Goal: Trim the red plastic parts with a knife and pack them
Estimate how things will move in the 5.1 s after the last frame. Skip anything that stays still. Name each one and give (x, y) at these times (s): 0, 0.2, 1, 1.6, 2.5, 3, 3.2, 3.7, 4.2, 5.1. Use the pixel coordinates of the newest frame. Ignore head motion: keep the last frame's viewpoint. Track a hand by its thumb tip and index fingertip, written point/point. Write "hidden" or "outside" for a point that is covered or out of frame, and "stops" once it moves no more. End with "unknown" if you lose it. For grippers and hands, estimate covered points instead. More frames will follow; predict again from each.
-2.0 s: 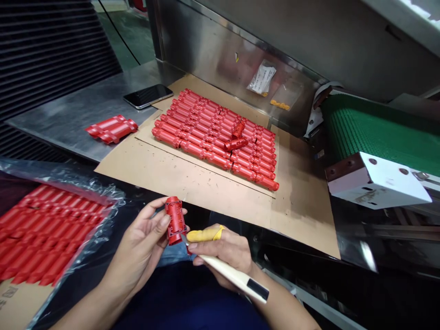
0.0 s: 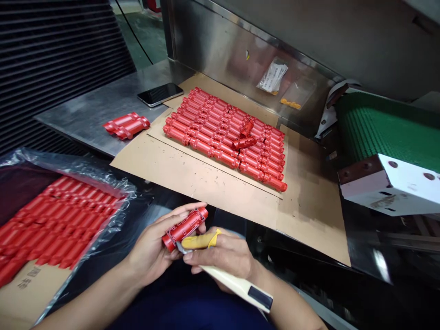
cream-handled utility knife: (227, 280) (226, 282) (226, 281) (234, 274) (237, 273) (230, 286) (238, 264) (235, 265) (230, 266) (234, 271)
red plastic tube part: (185, 228) (184, 229) (185, 227) (177, 216) (172, 219) (180, 217) (182, 218) (186, 224) stops
left hand: (191, 210)/(203, 205) (190, 211)/(203, 206) (190, 211)/(200, 205) (182, 215)/(167, 206) (175, 220)/(162, 212) (181, 210)/(175, 202) (182, 217)/(171, 204) (188, 228)/(181, 221) (190, 229)/(183, 222) (190, 231)/(183, 224)
right hand: (187, 270)/(181, 258) (188, 272)/(181, 262) (188, 274)/(183, 265) (205, 250)/(200, 236) (211, 249)/(205, 240) (203, 248)/(193, 242) (211, 297)/(203, 278) (204, 246)/(202, 231) (200, 243)/(196, 227) (201, 251)/(200, 235)

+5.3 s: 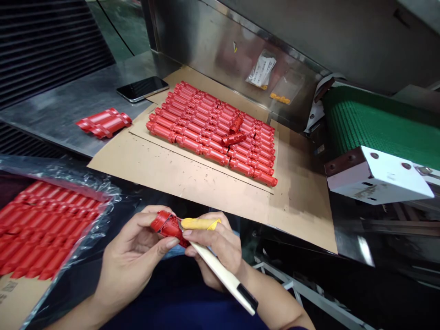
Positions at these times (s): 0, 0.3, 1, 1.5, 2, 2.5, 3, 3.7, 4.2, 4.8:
cream-handled utility knife: (220, 270) (217, 277) (223, 268) (217, 282) (238, 253) (248, 235) (230, 252) (228, 267) (233, 256) (238, 260)
red plastic tube part: (170, 227) (170, 227) (170, 228) (170, 226) (175, 228) (176, 237) (170, 231) (162, 223) (161, 227) (164, 221)
left hand: (178, 233)/(167, 226) (179, 235)/(169, 227) (174, 233)/(166, 228) (177, 235)/(166, 225) (174, 231)/(165, 221) (176, 223)/(177, 204) unknown
right hand: (188, 248)/(183, 236) (184, 249)/(180, 238) (191, 251)/(186, 238) (185, 247)/(179, 239) (204, 242)/(202, 231) (212, 220)/(207, 221) (200, 229)/(197, 221) (195, 247)/(190, 235) (198, 242)/(197, 234) (198, 258)/(196, 246)

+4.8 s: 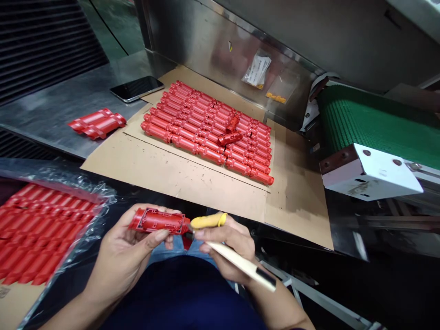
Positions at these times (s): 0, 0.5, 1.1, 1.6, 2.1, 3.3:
cream-handled utility knife: (234, 258) (223, 273) (243, 230) (221, 276) (231, 271) (226, 278)
red plastic tube part: (159, 222) (154, 232) (159, 225) (161, 236) stops
left hand: (171, 228)/(164, 212) (167, 234)/(157, 219) (165, 226)/(161, 213) (173, 236)/(171, 221) (170, 237)/(164, 221) (170, 242)/(163, 212)
right hand: (194, 258)/(191, 246) (194, 247)/(187, 232) (219, 213)/(217, 206) (187, 250)/(181, 237) (201, 244)/(193, 232) (190, 261)/(183, 248)

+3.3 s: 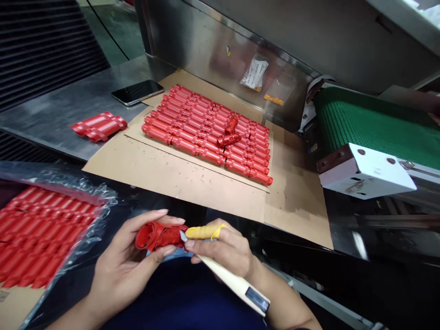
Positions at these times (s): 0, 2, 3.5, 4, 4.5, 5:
cream-handled utility knife: (225, 276) (213, 286) (211, 288) (208, 294) (224, 279) (244, 250)
red plastic tube part: (160, 237) (174, 240) (170, 236) (170, 233) (169, 233) (169, 237)
left hand: (171, 241)/(164, 212) (181, 221)/(195, 214) (174, 219)/(187, 207) (174, 215)/(184, 205) (175, 214)/(187, 204) (169, 217)/(187, 203)
right hand: (191, 259)/(184, 246) (168, 283)/(156, 263) (170, 284)/(158, 266) (168, 276)/(158, 264) outside/(185, 311) (214, 232)/(212, 225)

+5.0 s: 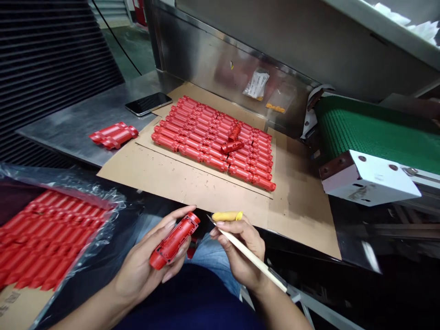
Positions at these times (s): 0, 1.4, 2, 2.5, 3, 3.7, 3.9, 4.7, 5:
cream-handled utility knife: (247, 254) (282, 250) (242, 237) (236, 232) (235, 272) (230, 279) (232, 278) (227, 296) (226, 287)
red plastic tube part: (175, 240) (123, 144) stops
red plastic tube part: (232, 147) (231, 151) (191, 228) (190, 225) (176, 224) (178, 229) (178, 230) (177, 227) (176, 238)
left hand: (175, 220)/(192, 207) (229, 157)/(231, 151) (183, 224)/(187, 221) (177, 229)/(174, 224) (176, 216)/(176, 204) (177, 221)/(177, 209) (176, 221)/(178, 210) (176, 218)/(177, 208) (183, 221)/(193, 214)
right hand: (218, 236)/(216, 228) (253, 225)/(251, 224) (210, 227)/(211, 236) (211, 221)/(212, 236) (196, 257)/(192, 242) (191, 268)/(186, 257) (194, 268)/(188, 256) (191, 274)/(187, 265) (186, 278)/(180, 270)

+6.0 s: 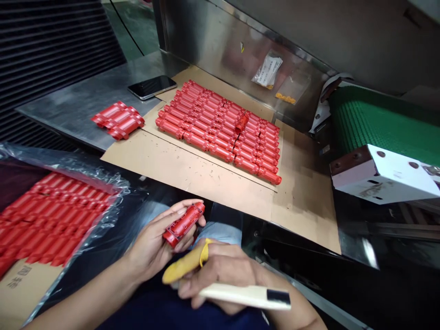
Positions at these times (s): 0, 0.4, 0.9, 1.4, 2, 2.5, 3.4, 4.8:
cream-handled utility knife: (234, 293) (236, 270) (237, 271) (235, 273) (244, 263) (242, 266) (229, 264) (243, 268)
red plastic tube part: (184, 225) (175, 215) (175, 218) (175, 216) (178, 219) (175, 217) (181, 220) (182, 223)
left hand: (189, 208)/(199, 204) (179, 216)/(164, 207) (181, 221)/(161, 211) (180, 217)/(164, 208) (177, 218)/(167, 209) (178, 222)/(164, 211) (187, 228)/(182, 221) (185, 226)/(178, 221)
right hand: (178, 298)/(180, 286) (205, 244)/(201, 231) (205, 243)/(201, 233) (208, 242)/(203, 235) (213, 243)/(207, 231) (210, 245)/(206, 235) (200, 242)/(197, 229) (211, 240)/(206, 231)

